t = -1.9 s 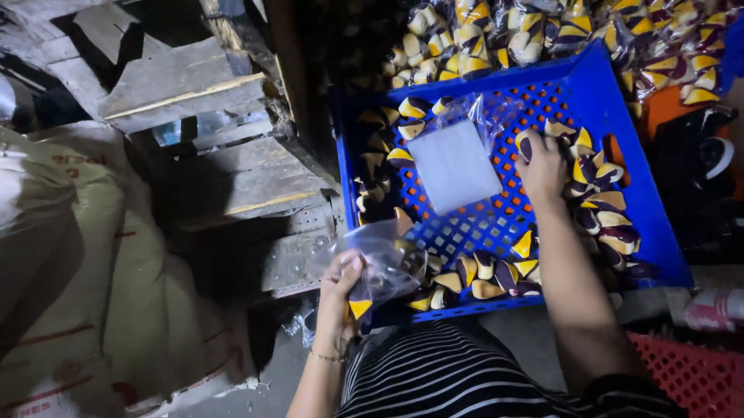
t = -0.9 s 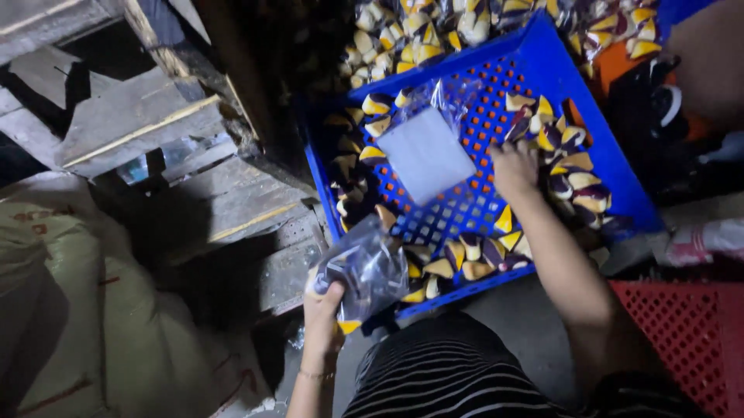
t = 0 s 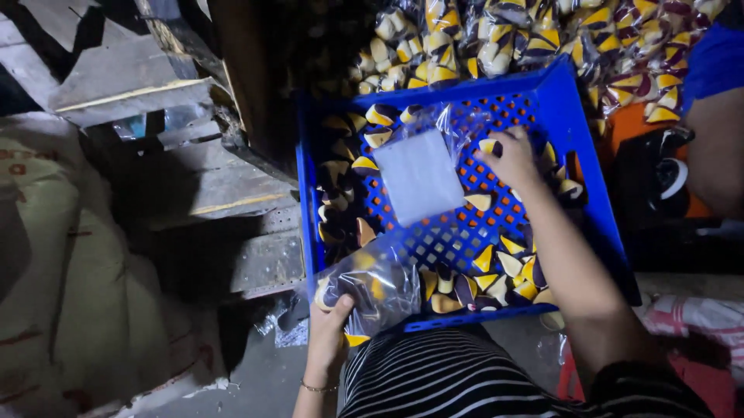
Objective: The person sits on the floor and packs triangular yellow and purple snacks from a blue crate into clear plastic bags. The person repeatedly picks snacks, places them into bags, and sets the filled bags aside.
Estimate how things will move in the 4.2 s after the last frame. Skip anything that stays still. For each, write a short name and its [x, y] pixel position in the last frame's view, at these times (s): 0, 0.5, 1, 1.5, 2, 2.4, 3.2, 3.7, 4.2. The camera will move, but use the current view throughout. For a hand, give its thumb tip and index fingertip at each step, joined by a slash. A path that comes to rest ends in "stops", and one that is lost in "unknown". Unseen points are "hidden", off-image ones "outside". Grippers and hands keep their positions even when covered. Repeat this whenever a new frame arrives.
clear plastic bag: [370, 290] [347, 287] [348, 277] [357, 261] [650, 158] [633, 142] [625, 156] hidden hidden
clear plastic bag: hidden hidden hidden hidden hidden hidden [348, 305] [320, 329] [367, 278]
cream and purple snack bunch: [329, 293] [310, 280] [321, 269] [348, 247] hidden hidden hidden hidden hidden
yellow and purple snack bunch: [491, 147] [478, 196] [422, 250] [371, 270] hidden hidden hidden hidden hidden
yellow and purple snack bunch: hidden hidden hidden hidden hidden hidden hidden [366, 137] [345, 135]
left hand: [351, 296]/[351, 275] [329, 288]/[335, 269] [349, 279]/[344, 259] [368, 238]/[355, 221] [393, 225]/[390, 217] [413, 190]/[413, 179] [304, 276]/[305, 281] [274, 324]/[298, 311] [327, 279]/[343, 258]
right hand: [476, 153]/[489, 135] [475, 199]/[479, 187] [424, 249]/[436, 232] [399, 294]/[409, 259] [700, 154]/[688, 156] [624, 147]/[643, 123] [367, 269]/[380, 266] [377, 143]/[361, 127] [353, 143]/[338, 122]

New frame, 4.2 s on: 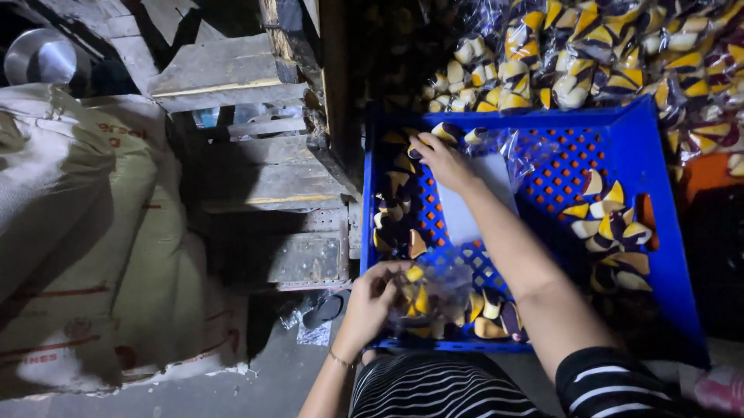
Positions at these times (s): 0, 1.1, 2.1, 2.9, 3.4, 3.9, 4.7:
clear plastic bag: [432, 290] [425, 306] [473, 305] [407, 367] [349, 321] [353, 333] [355, 305]
yellow and purple snack bunch: [416, 150] [469, 261] [451, 293] [375, 384] [332, 353] [351, 374] [343, 341]
yellow and purple snack bunch: hidden [444, 133] [444, 133] [444, 133] [444, 133] [433, 132] [398, 177]
left hand: [393, 284]/[411, 267] [403, 305]/[418, 283] outside [399, 358]/[402, 351] [324, 307]/[323, 311] [334, 333]/[330, 334] [328, 297]/[331, 296]
right hand: [421, 159]/[412, 137] [469, 273]/[465, 256] [442, 314]/[459, 282] [380, 396]/[381, 370] [430, 195]/[413, 183] [433, 152]/[434, 141] [395, 183]/[389, 166]

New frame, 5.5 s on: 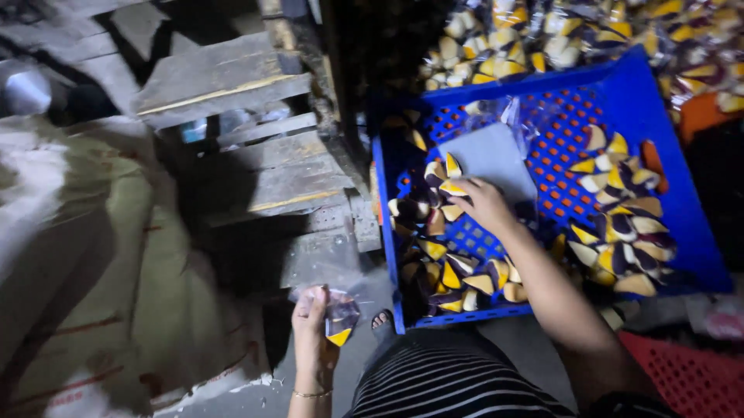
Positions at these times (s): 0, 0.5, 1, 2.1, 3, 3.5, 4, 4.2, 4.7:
clear plastic bag: [343, 304] [423, 270] [479, 273] [549, 326] [362, 268] [372, 281] [379, 276] [388, 272] [400, 271]
yellow and purple snack bunch: [339, 332] [392, 306] [441, 314] [492, 350] [344, 302] [365, 319] [371, 316] [375, 310] [388, 302]
yellow and purple snack bunch: [455, 188] [577, 199] [568, 191] [496, 302] [313, 271] [331, 293] [337, 291] [343, 282] [361, 270]
yellow and purple snack bunch: [451, 166] [451, 166] [451, 166] [451, 166] [451, 166] [451, 166] [478, 183] [468, 209] [478, 240]
left hand: [323, 289]/[327, 292] [382, 262]/[381, 269] [430, 268]/[428, 272] [508, 319]/[500, 296] [342, 274]/[343, 247] [360, 292]/[354, 269] [364, 287]/[358, 265] [370, 281]/[366, 262] [399, 272]/[382, 253]
right hand: [451, 196]/[449, 180] [563, 200]/[573, 183] [564, 197]/[567, 169] [499, 313]/[504, 294] [690, 332]/[690, 321] [470, 230]/[462, 216] [474, 190]/[469, 176] [467, 218]/[471, 203] [465, 236]/[474, 217]

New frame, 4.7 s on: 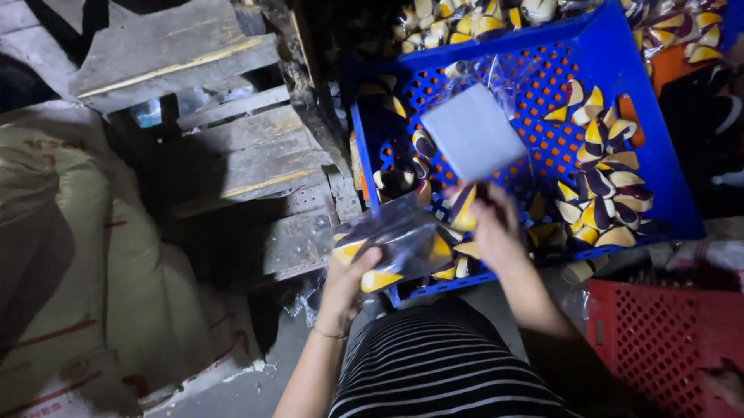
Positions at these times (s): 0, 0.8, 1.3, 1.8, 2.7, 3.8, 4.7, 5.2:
clear plastic bag: [393, 244] [545, 178] [697, 78] [712, 72] hidden hidden hidden hidden
clear plastic bag: hidden hidden hidden [463, 250] [436, 224] [489, 213] [440, 224] [429, 208]
yellow and purple snack bunch: [379, 279] [524, 223] hidden hidden hidden hidden hidden hidden
yellow and purple snack bunch: [349, 248] [485, 199] hidden hidden hidden hidden hidden hidden
yellow and purple snack bunch: [465, 207] [512, 195] hidden hidden hidden hidden hidden hidden
yellow and purple snack bunch: hidden hidden hidden hidden [396, 152] [477, 237] [422, 253] [416, 242]
yellow and purple snack bunch: hidden hidden hidden hidden hidden hidden [573, 114] [547, 130]
left hand: [388, 247]/[369, 229] [519, 199]/[488, 170] [473, 143]/[474, 141] [434, 206]/[433, 200] [416, 191]/[429, 176] [476, 204]/[472, 205] [417, 218]/[413, 220] [412, 203]/[410, 207]
right hand: [452, 204]/[460, 183] [553, 178]/[553, 181] [686, 88]/[690, 73] [473, 204]/[492, 210] [396, 161]/[390, 144] [518, 206]/[511, 182] [562, 129]/[571, 106] [531, 146]/[546, 121]

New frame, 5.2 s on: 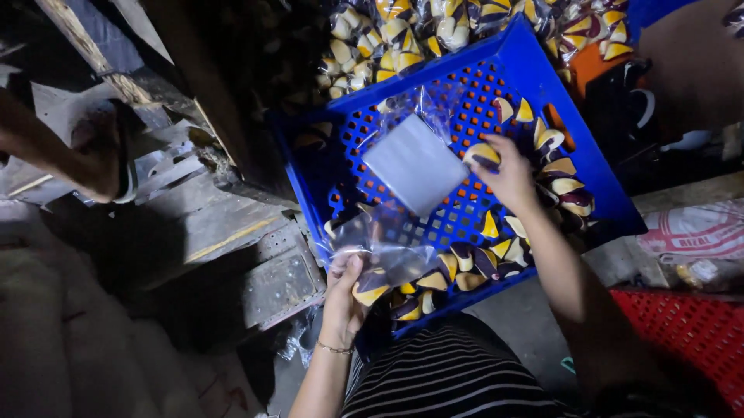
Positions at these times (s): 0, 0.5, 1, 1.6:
clear plastic bag: [378, 255] [435, 267] [409, 271] [412, 261]
yellow and purple snack bunch: [370, 293] [434, 297] [410, 304] [412, 296]
yellow and purple snack bunch: [481, 156] [412, 255] [375, 273] [377, 267]
left hand: [359, 255]/[359, 256] [438, 262]/[424, 242] [397, 272]/[394, 250] [398, 267]/[391, 237]
right hand: [469, 172]/[478, 146] [438, 251]/[435, 232] [508, 137]/[493, 119] [499, 163]/[487, 152]

